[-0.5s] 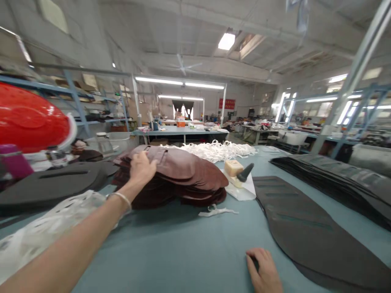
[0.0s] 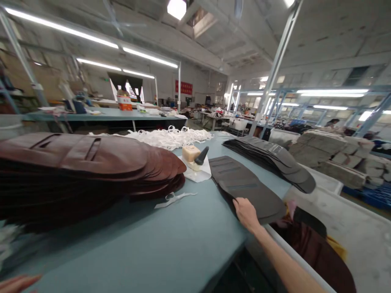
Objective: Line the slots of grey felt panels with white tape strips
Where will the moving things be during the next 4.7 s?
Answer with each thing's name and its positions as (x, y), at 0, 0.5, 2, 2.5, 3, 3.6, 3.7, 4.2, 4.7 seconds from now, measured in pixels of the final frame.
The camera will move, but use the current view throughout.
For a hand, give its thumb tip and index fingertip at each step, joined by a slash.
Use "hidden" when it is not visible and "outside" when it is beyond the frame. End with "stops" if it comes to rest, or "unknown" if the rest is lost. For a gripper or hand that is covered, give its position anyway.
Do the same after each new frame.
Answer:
grey slotted felt panel: (250, 191) (201, 244) outside outside outside stops
right hand: (239, 197)/(239, 203) (182, 257)/(177, 255) outside unknown

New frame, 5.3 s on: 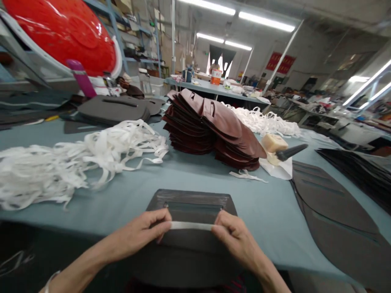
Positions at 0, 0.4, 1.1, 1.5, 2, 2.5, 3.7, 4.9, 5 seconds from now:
white tape strip: (191, 226) (192, 241) (198, 209) (191, 209) (198, 209) (188, 205) (192, 200) stops
left hand: (171, 223)/(164, 235) (162, 235)/(154, 246) (158, 203)/(155, 209) (160, 203)/(155, 210) (160, 206)/(164, 204) (160, 210)/(167, 199) (158, 201)/(165, 197) (109, 204)/(122, 197) (81, 206)/(92, 194)
right hand: (213, 227)/(221, 239) (221, 241)/(221, 253) (225, 207)/(227, 215) (229, 208)/(229, 213) (229, 209)/(228, 207) (192, 205)/(194, 206) (170, 201)/(164, 201) unknown

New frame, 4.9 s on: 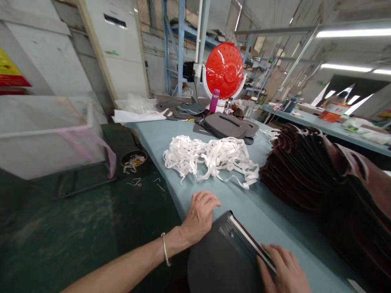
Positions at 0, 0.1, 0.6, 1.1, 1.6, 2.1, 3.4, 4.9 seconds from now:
white tape strip: hidden hidden (196, 172) (244, 252) (258, 263) (254, 279) (258, 279) (244, 262)
left hand: (212, 206)/(221, 207) (198, 194)/(207, 190) (188, 173)/(198, 163) (208, 183)/(214, 177) (286, 285)/(277, 272) (245, 252)/(237, 257) (230, 236)/(228, 241) (228, 266)/(253, 273)

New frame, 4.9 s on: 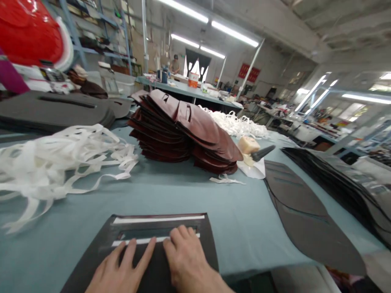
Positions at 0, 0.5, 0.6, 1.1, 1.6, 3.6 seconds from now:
grey slotted felt panel: (147, 265) (147, 265) (147, 265) (120, 282) (105, 290) (125, 269)
white tape strip: (159, 219) (159, 219) (159, 219) (130, 219) (123, 224) (156, 223)
white tape strip: (144, 241) (144, 241) (144, 241) (138, 234) (132, 230) (149, 241)
right hand: (175, 253)/(171, 247) (159, 247)/(164, 233) (164, 246)/(172, 235) (165, 231)/(166, 237) (148, 237)/(151, 240) (182, 258)/(177, 260)

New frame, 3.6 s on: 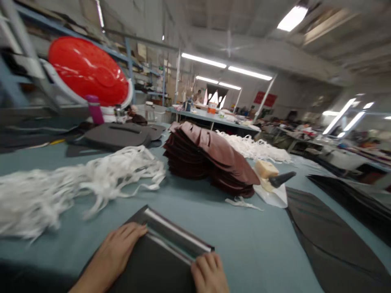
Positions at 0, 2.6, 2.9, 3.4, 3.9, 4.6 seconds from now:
grey slotted felt panel: (153, 265) (165, 237) stops
white tape strip: (178, 230) hidden hidden hidden (163, 274) (163, 274)
white tape strip: hidden hidden hidden hidden (81, 218) (127, 216)
left hand: (136, 241)/(148, 234) (55, 224)/(75, 211) (19, 229)/(36, 202) (47, 221)/(64, 212) (50, 226)/(66, 215) (51, 220)/(61, 203)
right hand: (197, 273)/(192, 274) (115, 237)/(112, 238) (61, 206)/(55, 208) (81, 220)/(78, 223) (82, 218)/(81, 223) (135, 217)/(141, 223)

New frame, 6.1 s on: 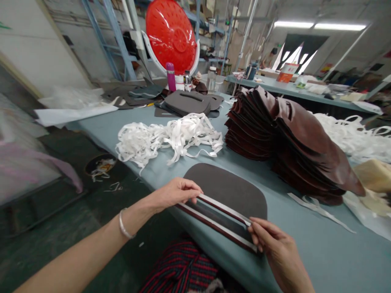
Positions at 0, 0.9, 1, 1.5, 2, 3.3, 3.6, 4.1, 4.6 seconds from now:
white tape strip: (224, 208) (215, 216) (215, 216) (216, 215) (219, 216) (213, 202) stops
left hand: (200, 193)/(202, 195) (183, 200)/(183, 203) (182, 200)/(183, 202) (184, 199)/(184, 200) (190, 222)/(200, 206) (195, 199)/(201, 192) (193, 198)/(197, 192) (193, 199)/(198, 189) (194, 199)/(199, 189)
right hand: (253, 225)/(248, 222) (245, 233)/(246, 241) (245, 233)/(247, 241) (247, 232)/(247, 241) (251, 236)/(250, 241) (231, 212)/(228, 217) (233, 211)/(231, 214) (208, 195)/(201, 194) (236, 233)/(226, 221)

